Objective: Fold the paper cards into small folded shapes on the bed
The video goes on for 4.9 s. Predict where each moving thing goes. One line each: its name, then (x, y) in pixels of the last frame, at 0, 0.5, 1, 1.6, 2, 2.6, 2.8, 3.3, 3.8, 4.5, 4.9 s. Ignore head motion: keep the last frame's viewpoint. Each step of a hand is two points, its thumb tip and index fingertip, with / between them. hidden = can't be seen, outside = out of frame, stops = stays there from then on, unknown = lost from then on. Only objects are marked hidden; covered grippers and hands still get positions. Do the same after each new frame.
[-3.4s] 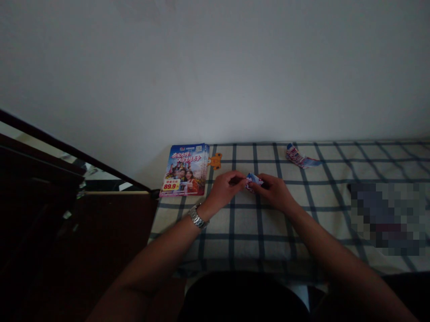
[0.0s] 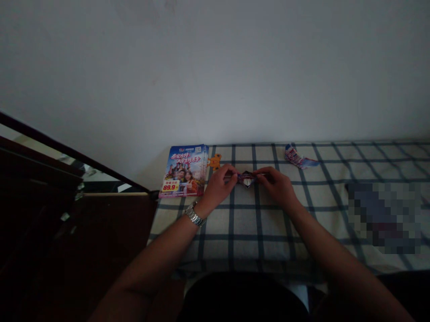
left hand: (238, 175)/(238, 175) (244, 188)/(247, 181) (241, 183)/(241, 180) (239, 181)/(239, 178) (240, 185)/(245, 184) (247, 190)/(247, 181) (246, 189)/(246, 181) stops
right hand: (258, 176)/(255, 174) (257, 179)/(253, 175) (260, 178)/(254, 176) (253, 186)/(249, 179) (252, 187)/(248, 184) (253, 186)/(249, 183) (253, 187)/(248, 182) (251, 189)/(247, 183) (250, 190)/(251, 185) (253, 189)/(253, 184) (255, 186)/(255, 184)

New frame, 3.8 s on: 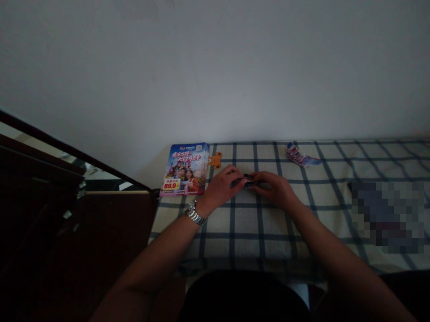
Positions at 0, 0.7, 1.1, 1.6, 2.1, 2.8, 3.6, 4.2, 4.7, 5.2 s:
right hand: (252, 188)/(252, 184) (255, 188)/(254, 183) (256, 184)/(256, 183) (255, 181)/(256, 178) (254, 182)/(265, 174) (254, 181)/(254, 180) (253, 188)/(248, 183) (255, 183)/(253, 182) stops

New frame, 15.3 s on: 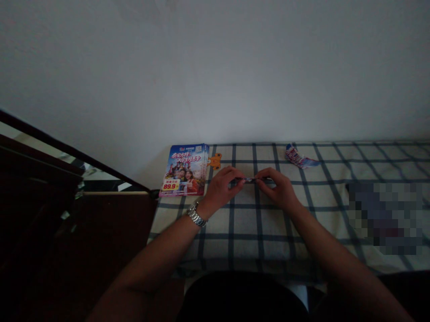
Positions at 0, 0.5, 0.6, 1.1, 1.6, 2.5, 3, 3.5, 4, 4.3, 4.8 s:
left hand: (244, 181)/(244, 181) (247, 184)/(247, 185) (247, 184)/(247, 186) (246, 183)/(246, 182) (248, 184)/(247, 184) (248, 184)/(246, 182) (242, 177)/(242, 177) (247, 184)/(245, 177) stops

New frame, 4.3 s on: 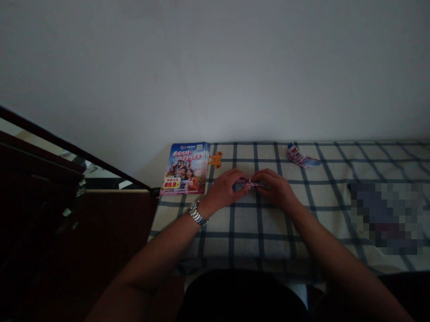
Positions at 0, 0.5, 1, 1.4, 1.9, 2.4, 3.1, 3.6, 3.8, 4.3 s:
left hand: (249, 187)/(248, 182) (248, 185)/(248, 177) (250, 186)/(250, 178) (246, 181)/(248, 175) (248, 183)/(251, 173) (250, 185)/(254, 178) stops
right hand: (255, 186)/(251, 183) (254, 185)/(252, 175) (253, 186)/(250, 176) (255, 183)/(258, 166) (253, 186)/(255, 174) (252, 186)/(253, 177) stops

